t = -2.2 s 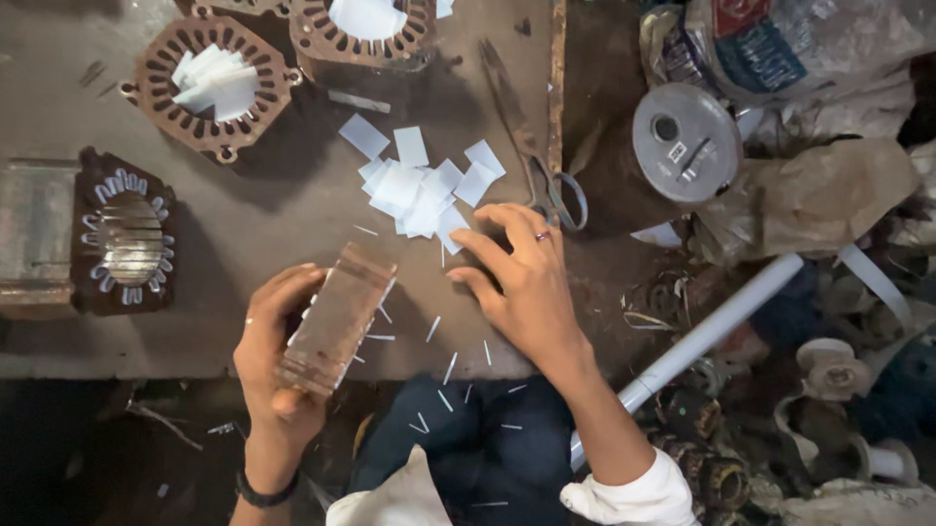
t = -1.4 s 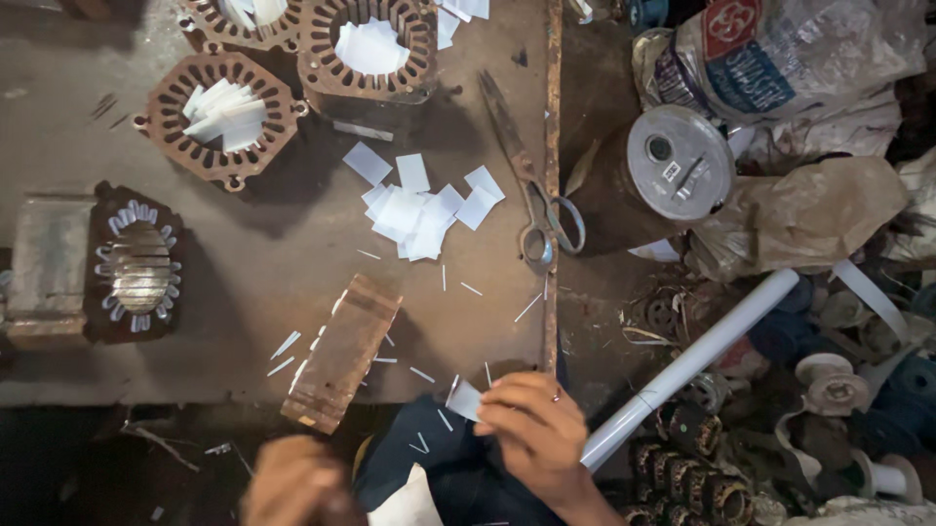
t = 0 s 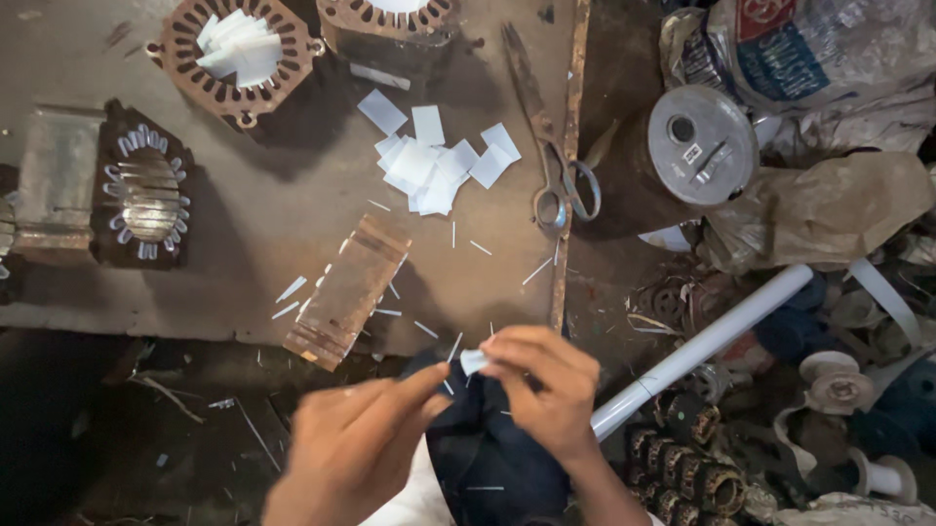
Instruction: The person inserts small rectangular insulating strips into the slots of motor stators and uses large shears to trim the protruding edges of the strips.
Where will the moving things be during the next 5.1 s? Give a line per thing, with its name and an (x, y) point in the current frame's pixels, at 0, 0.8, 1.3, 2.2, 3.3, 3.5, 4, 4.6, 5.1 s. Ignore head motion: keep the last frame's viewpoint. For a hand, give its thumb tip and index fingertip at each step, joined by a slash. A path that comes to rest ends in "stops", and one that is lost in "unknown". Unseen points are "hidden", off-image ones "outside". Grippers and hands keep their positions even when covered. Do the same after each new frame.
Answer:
rusty stator core with white label: (348, 292) (357, 291) (339, 291) (333, 289) (344, 291) (344, 291) (344, 291) (344, 291) (324, 313)
small white insulating strip: (474, 361) (370, 330) (372, 338) hidden hidden hidden hidden hidden hidden
small white insulating strip: hidden hidden hidden hidden (488, 356) (485, 374) (457, 393) (428, 342) (363, 369)
left hand: (438, 398)/(431, 365) (342, 295)/(363, 269) (336, 317)/(340, 289) (332, 325)/(341, 293) (483, 398)/(446, 351) (471, 392)/(462, 375) (439, 395)/(446, 392) (331, 328)/(317, 292) (317, 350)/(325, 315)
right hand: (490, 362)/(489, 347) (383, 333)/(387, 323) (372, 354)/(380, 316) (419, 237)/(423, 214) (500, 333)/(512, 297) (498, 363)/(507, 350) (479, 383)/(465, 375) (445, 347)/(444, 332) (378, 375)/(381, 360)

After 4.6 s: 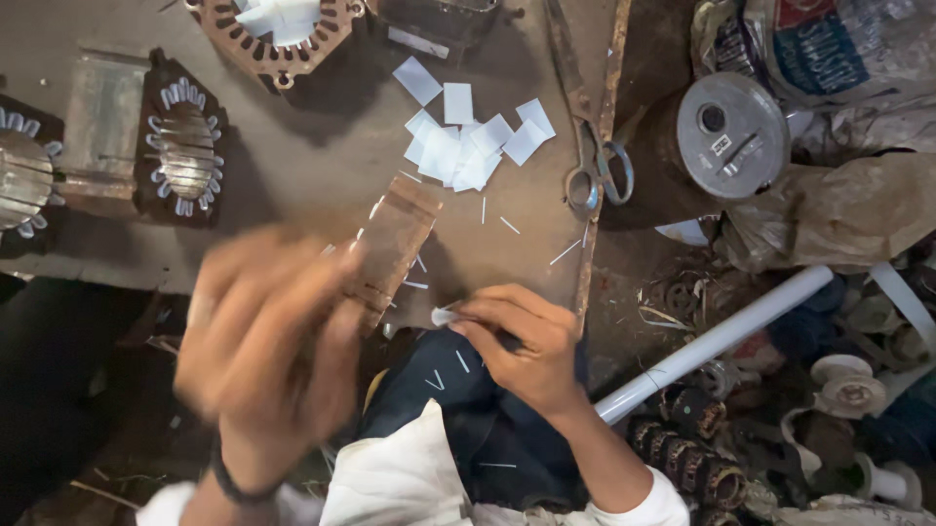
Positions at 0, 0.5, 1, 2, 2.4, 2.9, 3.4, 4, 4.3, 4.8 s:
rusty stator core with white label: (389, 248) (355, 274) (334, 295) (338, 294) (356, 286) (394, 250) (394, 250) (394, 250) (394, 250) (376, 249)
small white insulating strip: (443, 316) (378, 338) (373, 342) hidden hidden hidden hidden hidden hidden hidden
small white insulating strip: hidden hidden hidden hidden hidden (573, 287) (516, 352) (469, 371) (454, 358) (411, 253)
left hand: (357, 291)/(346, 253) (342, 313)/(350, 278) (328, 369)/(333, 324) (320, 345)/(328, 311) (339, 311)/(346, 277) (447, 235)/(428, 188) (502, 372)/(499, 356) (453, 373)/(459, 368) (425, 373)/(429, 342) (338, 302)/(287, 209)
right hand: (460, 322)/(461, 307) (392, 345)/(397, 330) (363, 363)/(374, 327) (417, 199)/(430, 163) (410, 185)/(411, 164) (586, 270)/(587, 265) (521, 338)/(532, 330) (502, 371)/(481, 351) (478, 355)/(469, 343) (423, 265)/(431, 257)

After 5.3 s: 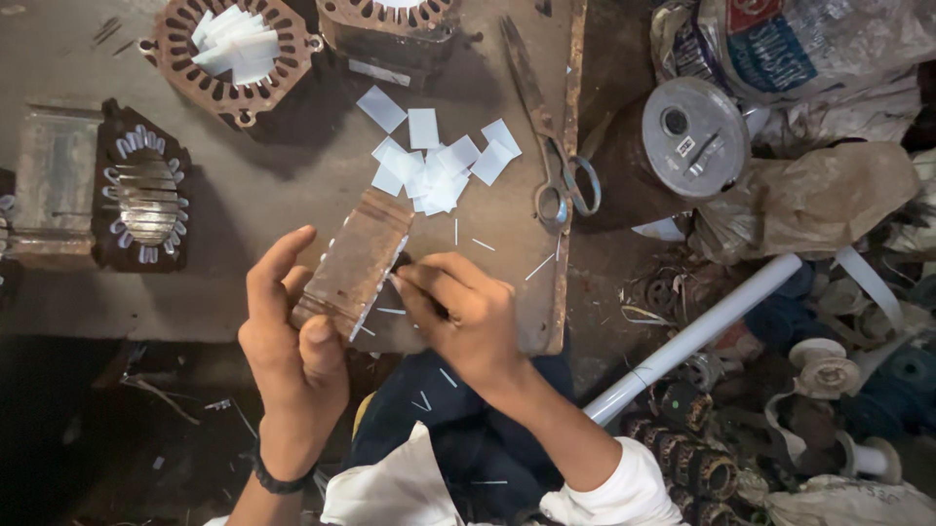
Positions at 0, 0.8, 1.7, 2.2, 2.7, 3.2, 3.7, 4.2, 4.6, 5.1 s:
rusty stator core with white label: (355, 266) (351, 252) (356, 252) (345, 271) (327, 272) (327, 274) (339, 276) stops
small white insulating strip: hidden hidden hidden hidden hidden (433, 203) (464, 320) (499, 341) (484, 358) (457, 384)
left hand: (320, 320)/(297, 237) (317, 284)/(311, 228) (311, 283)/(314, 222) (276, 334)/(306, 235) (258, 327)/(311, 250) (251, 328)/(302, 245) (423, 426)/(409, 412) (481, 362)/(478, 341) (470, 366)/(469, 352) (446, 386)/(449, 388)
right hand: (401, 284)/(408, 271) (394, 301)/(409, 266) (391, 263)/(411, 244) (456, 228)/(456, 191) (445, 243)/(444, 202) (431, 262)/(434, 220) (470, 357)/(476, 338) (506, 336)/(515, 325) (512, 346)/(510, 346) (473, 390)/(462, 358)

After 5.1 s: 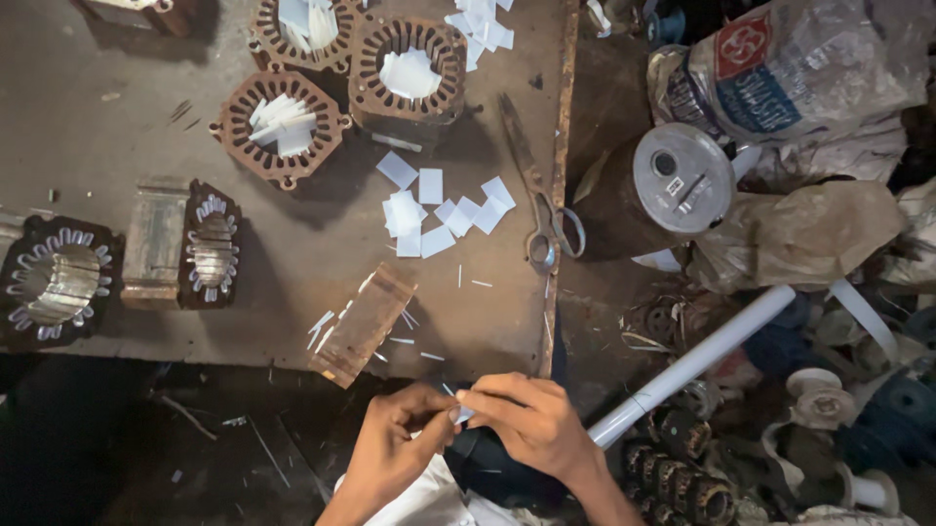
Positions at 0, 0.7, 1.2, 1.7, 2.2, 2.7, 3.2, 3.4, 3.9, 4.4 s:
rusty stator core with white label: (363, 326) (370, 327) (369, 333) (374, 342) (373, 342) (361, 338) (356, 343) (362, 345) (355, 312) (332, 277)
small white insulating strip: (462, 413) (438, 363) (412, 356) (397, 351) (398, 363) hidden hidden hidden hidden hidden
left hand: (453, 415)/(456, 416) (339, 390)/(350, 334) (379, 309)/(353, 342) (370, 336)/(354, 337) (367, 336)/(351, 317) (331, 318)/(329, 295) (310, 320)/(304, 284) (312, 323)/(295, 295) (393, 327)/(323, 280) (365, 295)/(290, 246)
right hand: (476, 419)/(466, 392) (457, 365)/(457, 354) (425, 360)/(430, 348) (403, 352)/(406, 340) (400, 377)/(406, 349) (389, 344)/(416, 318) (421, 319)/(433, 310) (430, 311)/(440, 306) stops

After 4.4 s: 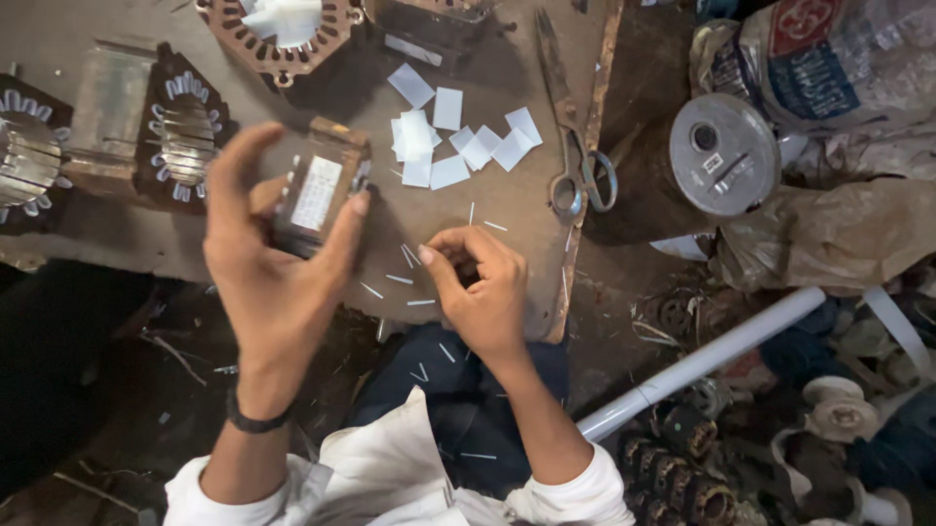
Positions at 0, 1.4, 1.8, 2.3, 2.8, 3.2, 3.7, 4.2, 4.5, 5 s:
rusty stator core with white label: (320, 190) (214, 152) stops
bunch of white insulating strips: (282, 18) (282, 18) (252, 19) outside outside (261, 16) (257, 23) outside (404, 53) (561, 232)
left hand: (357, 210)/(274, 139) (387, 240)/(376, 223) (379, 234)/(369, 221) (380, 228)/(370, 215) (379, 228)/(372, 218) (377, 226)/(369, 218) (375, 224)/(370, 219) (375, 227)/(370, 222) (373, 217)/(368, 204) (502, 178)/(490, 106)
right hand: (425, 247)/(434, 247) outside outside outside outside (282, 17)/(283, 2) (286, 29)/(271, 7) outside (393, 42)/(395, 10) (560, 222)/(552, 214)

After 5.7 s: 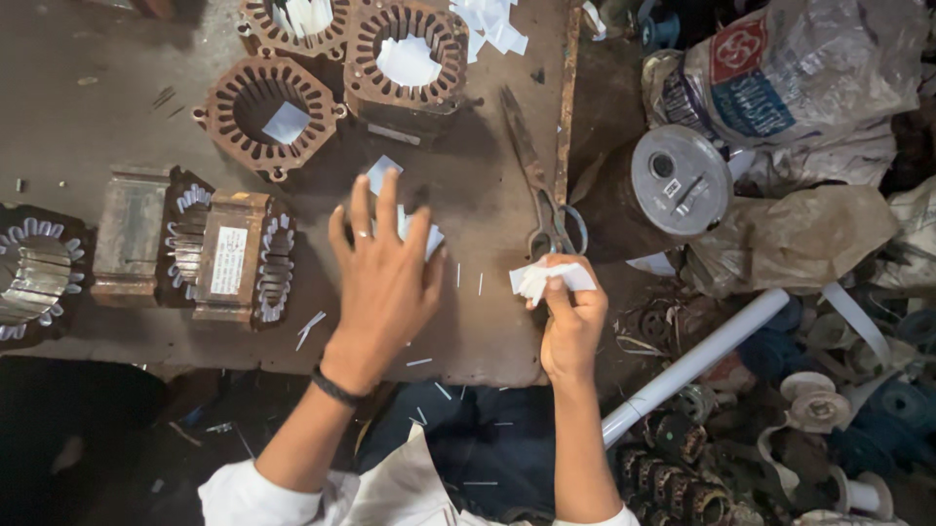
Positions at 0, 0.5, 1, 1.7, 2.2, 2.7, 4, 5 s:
loose pile of white insulating strips: (409, 222) (393, 223) (380, 227) (380, 227) (380, 227) (380, 227) (429, 244) (433, 255)
bunch of white insulating strips: (550, 279) (458, 189) (426, 176) (403, 165) (426, 171) (426, 171) (426, 171) (385, 170)
small white insulating strip: (287, 123) (287, 123) (287, 123) (287, 123) hidden hidden (457, 235) hidden
left hand: (436, 255)/(421, 216) (412, 255)/(407, 209) (407, 249)/(404, 210) (401, 246)/(385, 214) (401, 248)/(384, 216) (398, 246)/(383, 215) (441, 261)/(436, 224) (437, 286)/(428, 243)
right hand: (552, 273)/(546, 267) (459, 188)/(462, 178) (434, 175)/(451, 137) (393, 191)/(384, 159) (276, 123)/(278, 103) (285, 129)/(285, 116) (462, 251)/(463, 236) (417, 209)/(394, 187)

